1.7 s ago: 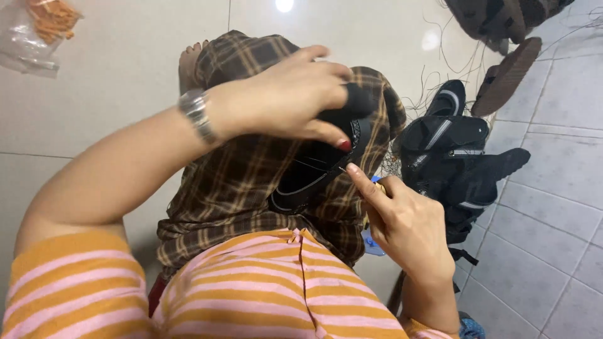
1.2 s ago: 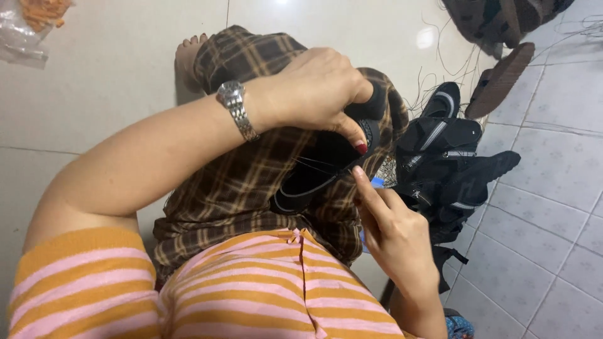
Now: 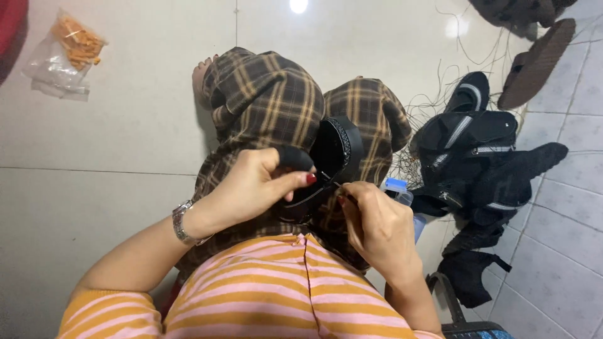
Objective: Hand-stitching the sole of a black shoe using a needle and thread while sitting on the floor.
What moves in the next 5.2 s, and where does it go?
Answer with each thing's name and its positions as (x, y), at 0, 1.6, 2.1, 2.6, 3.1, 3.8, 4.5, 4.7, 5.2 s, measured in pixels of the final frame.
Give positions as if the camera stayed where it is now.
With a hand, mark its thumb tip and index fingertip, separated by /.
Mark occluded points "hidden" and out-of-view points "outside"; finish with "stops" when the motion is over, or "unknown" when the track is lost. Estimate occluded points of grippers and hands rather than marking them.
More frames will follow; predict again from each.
black shoe with stitched sole: (330, 162) (330, 162) (330, 162) (330, 162) (330, 162) (317, 172) (329, 160) stops
wooden-handled stitching awl: (341, 186) (587, 259) (369, 198) (370, 218) (372, 186) (376, 199) (345, 177) (346, 180) (338, 181)
dark sewing thread: (320, 179) (163, 83) (325, 188) (328, 187) (194, 134) (318, 172) (319, 171) (319, 171) (325, 178)
left hand: (305, 182)/(311, 169) (102, 58)/(71, 34) (306, 184)/(282, 191) (323, 152)/(323, 176) (97, 64)/(58, 57) (346, 161)/(319, 124) (332, 165)/(309, 146) (300, 192)/(291, 190) (309, 185)/(319, 174)
right hand: (344, 196)/(344, 187) (556, 232)/(595, 246) (335, 188)/(343, 188) (333, 210)/(335, 209) (367, 198)/(351, 169) (368, 216)/(358, 174) (355, 203)/(354, 174) (360, 201)/(356, 174) (351, 197)/(344, 180)

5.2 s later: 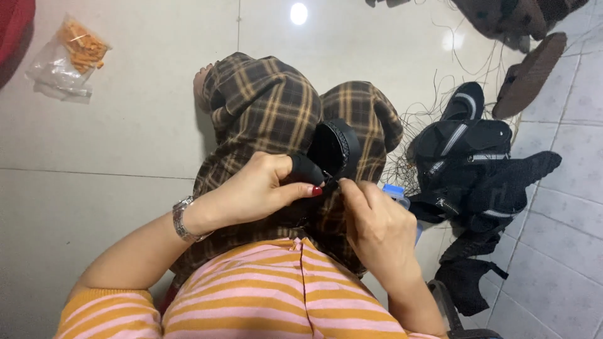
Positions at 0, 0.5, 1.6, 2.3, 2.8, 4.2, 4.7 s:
black shoe with stitched sole: (330, 160) (340, 162) (325, 165) (325, 165) (325, 165) (316, 172) (331, 152)
wooden-handled stitching awl: (337, 184) (380, 219) hidden (375, 195) hidden (350, 173) (347, 178)
dark sewing thread: (325, 181) (342, 192) (165, 90) (334, 178) (301, 180) (317, 167) (335, 182)
left hand: (310, 186)/(319, 177) (324, 184)/(335, 146) (104, 60)/(72, 27) (327, 138)/(316, 159) (243, 144)/(262, 161) (341, 154)/(323, 128) (309, 193)/(325, 183)
right hand: (349, 199)/(343, 183) (350, 222)/(356, 217) unknown

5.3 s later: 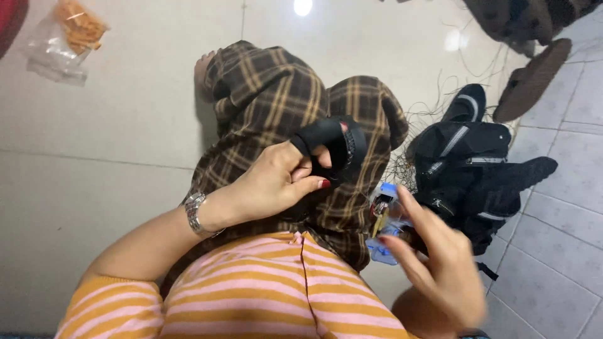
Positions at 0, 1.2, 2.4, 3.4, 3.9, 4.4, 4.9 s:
wooden-handled stitching awl: (407, 235) (552, 226) (369, 196) (379, 190) (381, 199) (371, 193) (353, 178)
dark sewing thread: (358, 202) (171, 97) (335, 178) (316, 150) (318, 154) (320, 159) (324, 167)
left hand: (320, 186)/(320, 168) (114, 76)/(93, 52) (327, 169)/(301, 172) (125, 105)/(83, 104) (326, 181)/(347, 116) (329, 175)/(349, 118) (318, 185)/(304, 181)
right hand: (394, 230)/(391, 198) outside/(599, 225) (343, 182)/(344, 185) (372, 203)/(357, 171) (375, 210)/(356, 173) (365, 214)/(354, 172) (357, 190)/(358, 182)

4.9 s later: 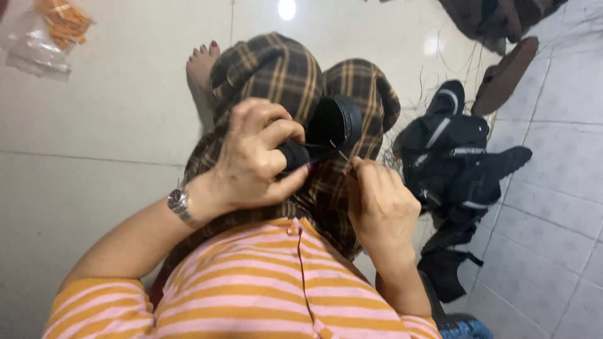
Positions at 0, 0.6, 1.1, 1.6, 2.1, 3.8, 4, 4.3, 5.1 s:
wooden-handled stitching awl: (346, 158) (340, 163) (370, 190) (377, 189) hidden hidden (367, 179) (367, 169) (369, 175)
dark sewing thread: (318, 148) (330, 160) (336, 169) (332, 170) (163, 70) hidden (171, 86) (288, 133) hidden
left hand: (313, 164)/(298, 162) (315, 170)/(322, 155) (321, 155)/(331, 125) (318, 168)/(309, 157) (100, 29)/(83, 17) (312, 163)/(318, 154) (131, 69)/(116, 75) (240, 108)/(193, 65) (328, 152)/(337, 108)
right hand: (350, 170)/(351, 162) (365, 189)/(347, 165) (340, 192)/(343, 189) (355, 189)/(349, 183) unknown

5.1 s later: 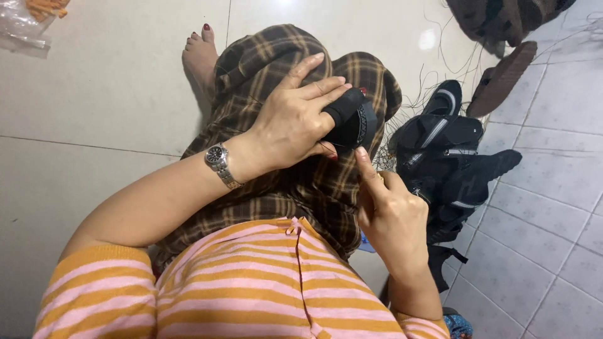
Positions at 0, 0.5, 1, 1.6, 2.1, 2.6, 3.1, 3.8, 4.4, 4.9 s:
black shoe with stitched sole: (351, 130) (350, 124) (344, 132) (344, 132) (346, 137) (346, 144) (336, 130) (334, 136) (356, 133) (356, 133)
wooden-handled stitching awl: (375, 175) (354, 151) (347, 162) (350, 164) (380, 200) (399, 192) (410, 207) (357, 152) (370, 181) (376, 177)
dark sewing thread: hidden hidden (337, 155) (341, 160) (348, 182) (370, 179) (321, 146) (321, 136) (340, 161) (347, 151)
left hand: (333, 149)/(346, 103) (337, 158)/(319, 134) (323, 161)/(329, 145) (326, 174)/(333, 162) (335, 158)/(348, 129) (345, 174)/(346, 155) (265, 106)/(258, 99) (305, 174)/(296, 170) (334, 153)/(304, 156) (341, 136)/(320, 146)
right hand: (368, 192)/(360, 149) (357, 180)/(358, 151) (355, 176)/(357, 163) (375, 199)/(363, 168) (348, 202)/(353, 196) (375, 192)/(375, 197) (432, 181)/(429, 186) (353, 127)/(368, 92) (343, 166)/(347, 170) (353, 158)/(352, 164)

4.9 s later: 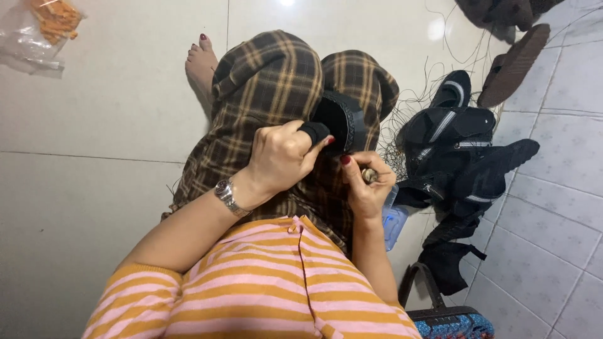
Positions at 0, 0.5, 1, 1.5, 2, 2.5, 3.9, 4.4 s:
wooden-handled stitching awl: (369, 175) (362, 177) (332, 237) (372, 178) (374, 182) (359, 163) (393, 212) (361, 183)
dark sewing thread: (337, 151) (331, 154) (317, 186) (295, 147) hidden hidden (344, 177) hidden
left hand: (329, 136)/(310, 148) (320, 135)/(303, 143) (322, 169)/(304, 168) (200, 90)/(136, 28) (325, 154)/(332, 112) (324, 153)/(326, 123) (307, 161)/(327, 138) (318, 171)/(332, 116)
right hand: (345, 158)/(346, 164) (338, 161)/(338, 163) (320, 235)/(311, 227) (363, 186)/(350, 159) (372, 197)/(356, 153) (362, 192)/(352, 155) (383, 216)/(383, 182) (354, 191)/(343, 162)

